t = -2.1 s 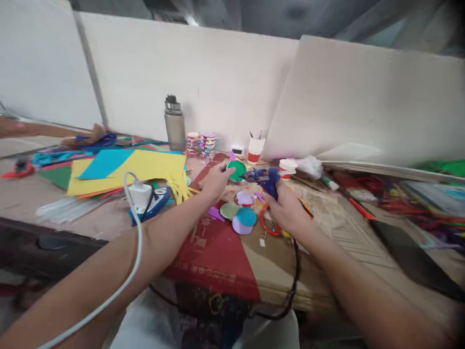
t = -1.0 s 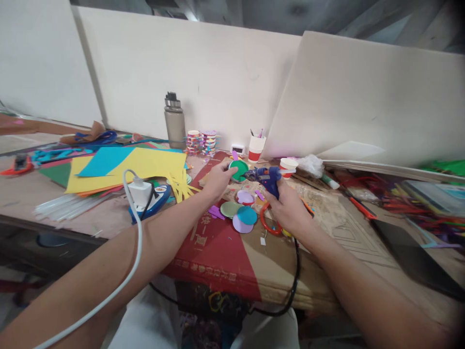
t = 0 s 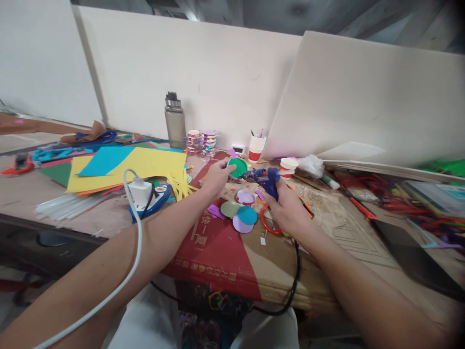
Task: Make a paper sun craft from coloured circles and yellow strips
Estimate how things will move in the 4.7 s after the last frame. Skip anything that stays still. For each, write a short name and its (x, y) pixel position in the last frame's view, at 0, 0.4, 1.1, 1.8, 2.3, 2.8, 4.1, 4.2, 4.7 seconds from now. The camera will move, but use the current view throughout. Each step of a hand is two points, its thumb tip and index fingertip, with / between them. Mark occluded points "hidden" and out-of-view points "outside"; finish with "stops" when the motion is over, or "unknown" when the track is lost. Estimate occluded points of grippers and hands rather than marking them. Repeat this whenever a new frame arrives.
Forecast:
blue hot glue gun: (267, 178) (268, 177) (269, 176) (274, 174) (304, 167) (324, 196) (331, 204) stops
small purple paper strip: (260, 196) (260, 196) (260, 196) (260, 196) (260, 196) (260, 196) (250, 174) stops
left hand: (239, 166)/(239, 167) (241, 166)/(240, 167) (241, 168)/(241, 168) (236, 164)/(235, 163) (234, 165)/(232, 163) (232, 164)/(229, 162) (238, 163)/(237, 162) (241, 163)/(239, 163) (245, 167)/(244, 166)
right hand: (263, 192)/(261, 180) (266, 191)/(264, 180) (267, 190)/(265, 180) (267, 188)/(266, 177) (296, 177)/(296, 179) (330, 197)/(336, 201) (250, 176)/(254, 182) (246, 176)/(252, 185) (246, 174)/(249, 184)

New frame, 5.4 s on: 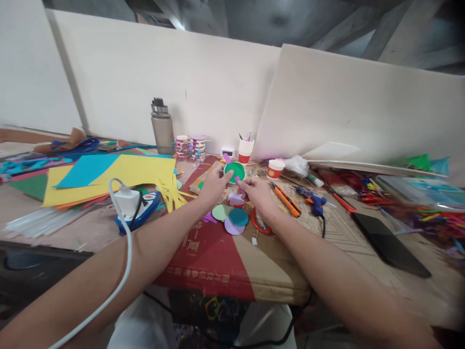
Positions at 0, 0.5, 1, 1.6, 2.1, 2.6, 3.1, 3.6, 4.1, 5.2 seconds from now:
green paper circle with purple tab: (235, 173) (233, 173) (228, 171) (235, 175) (230, 172) (229, 173) (234, 177) (240, 176) (243, 174) (246, 172)
left hand: (235, 171)/(234, 172) (238, 179)/(235, 173) (234, 177)/(231, 170) (238, 181)/(236, 177) (238, 179)/(232, 174) (238, 181)/(232, 174) (235, 185)/(236, 178) (241, 181)/(242, 179) (244, 182)/(242, 183) (245, 185)/(239, 188)
right hand: (235, 179)/(241, 188) (234, 181)/(239, 190) (239, 180)/(239, 184) (239, 184)/(241, 185) (234, 184)/(236, 180) (241, 178)/(241, 179) (243, 175)/(245, 181) (244, 182)/(247, 182) (245, 181)/(251, 182) (249, 179)/(254, 179)

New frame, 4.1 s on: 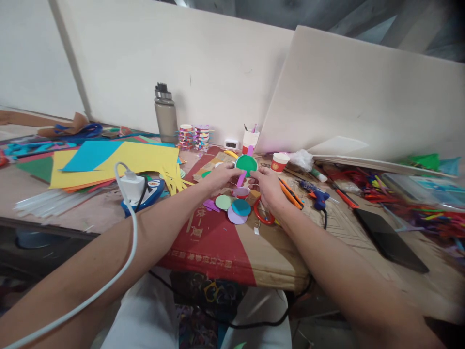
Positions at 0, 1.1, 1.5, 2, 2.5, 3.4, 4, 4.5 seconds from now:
green paper circle with purple tab: (247, 165) (250, 162) (250, 162) (249, 165) (250, 165) (245, 164) (230, 159) (227, 157)
small purple paper strip: (241, 179) (245, 176) (245, 176) (244, 178) (244, 178) (242, 178) (231, 171) (227, 170)
left hand: (248, 173)/(245, 174) (248, 176)/(243, 179) (249, 176)/(244, 178) (243, 163)/(241, 171) (245, 164)/(244, 172) (242, 161)/(241, 166) (233, 163)/(229, 161) (228, 161)/(223, 160)
right hand: (248, 172)/(254, 174) (253, 170)/(258, 171) (253, 171)/(258, 171) (251, 172)/(256, 172) (249, 173)/(255, 171) (248, 166)/(253, 171) (263, 183)/(267, 188) (263, 202)/(272, 198)

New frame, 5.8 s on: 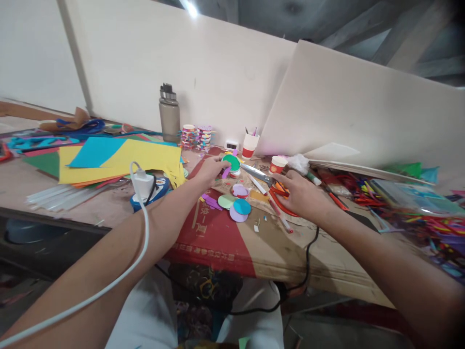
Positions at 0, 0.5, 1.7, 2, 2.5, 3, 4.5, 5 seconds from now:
green paper circle with purple tab: (231, 163) (232, 166) (234, 170) (234, 170) (234, 170) (232, 161) (237, 162) (241, 162)
red and yellow scissors: (272, 182) (267, 185) (264, 186) (264, 186) (264, 186) (270, 190) (273, 196) (273, 196)
small purple paper strip: (226, 173) (226, 175) (227, 179) (227, 179) (227, 179) (230, 172) (238, 172) (244, 172)
left hand: (231, 165)/(226, 165) (231, 168)/(229, 170) (231, 173)/(230, 173) (231, 174)/(230, 173) (232, 175)/(231, 174) (236, 165)/(230, 161) (239, 166)/(236, 163) (245, 167)/(241, 162)
right hand: (278, 193)/(271, 176) (276, 192)/(270, 179) (275, 186)/(267, 181) (273, 186)/(267, 182) (274, 185)/(267, 185) (270, 189)/(273, 186) (249, 177)/(247, 180) (246, 176)/(249, 189)

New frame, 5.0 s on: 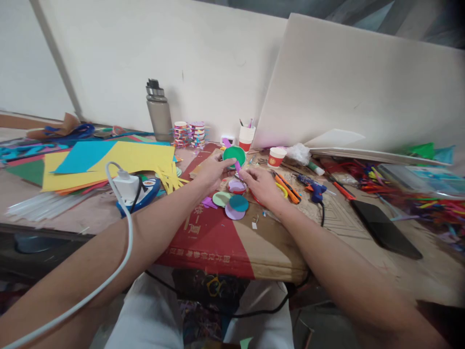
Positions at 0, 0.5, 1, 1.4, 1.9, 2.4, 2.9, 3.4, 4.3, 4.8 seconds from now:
green paper circle with purple tab: (234, 156) (238, 159) (238, 158) (237, 159) (233, 158) (242, 164) (247, 177) (247, 175) (242, 172) (257, 164)
paper cup with blue circle top: (234, 159) (238, 161) (238, 161) (236, 161) (232, 162) (240, 168) (243, 177) (243, 176) (238, 171) (227, 164)
small purple paper strip: (238, 167) (241, 169) (241, 169) (239, 171) (236, 171) (239, 178) (237, 186) (237, 185) (233, 181) (244, 171)
left hand: (239, 161)/(235, 156) (242, 163)/(238, 159) (242, 163)/(237, 159) (243, 166)/(237, 159) (239, 165)/(235, 158) (244, 169)/(244, 165) (245, 179)/(246, 178) (243, 154)/(253, 170) (240, 155)/(243, 163) (223, 147)/(233, 158)
right hand: (240, 171)/(245, 184) (241, 172)/(246, 185) (242, 171)/(246, 184) (240, 174)/(242, 183) (249, 169)/(247, 185) (246, 170)/(245, 175) (254, 163)/(252, 164) (256, 161)/(253, 165) (251, 166)/(251, 168) (266, 156)/(266, 158)

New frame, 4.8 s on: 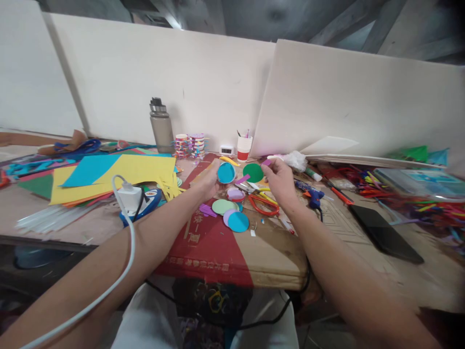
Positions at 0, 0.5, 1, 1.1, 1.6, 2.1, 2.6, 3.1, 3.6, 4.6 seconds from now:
blue hot glue gun: (314, 195) (314, 195) (308, 190) (307, 189) (316, 188) (290, 178) (251, 163) (250, 169) (249, 171) (249, 175)
green paper circle with purple tab: (253, 173) (247, 180) (241, 187) stops
left hand: (222, 157)/(232, 167) (215, 156)/(230, 164) (219, 158)/(228, 164) (219, 159)/(229, 165) (220, 158)/(231, 168) (217, 159)/(228, 165) (212, 159)/(228, 162) (222, 158)/(235, 164) stops
right hand: (262, 165)/(263, 167) (255, 183)/(252, 185) (292, 182)/(294, 177) (303, 188)/(314, 186) (311, 187)/(315, 191) unknown

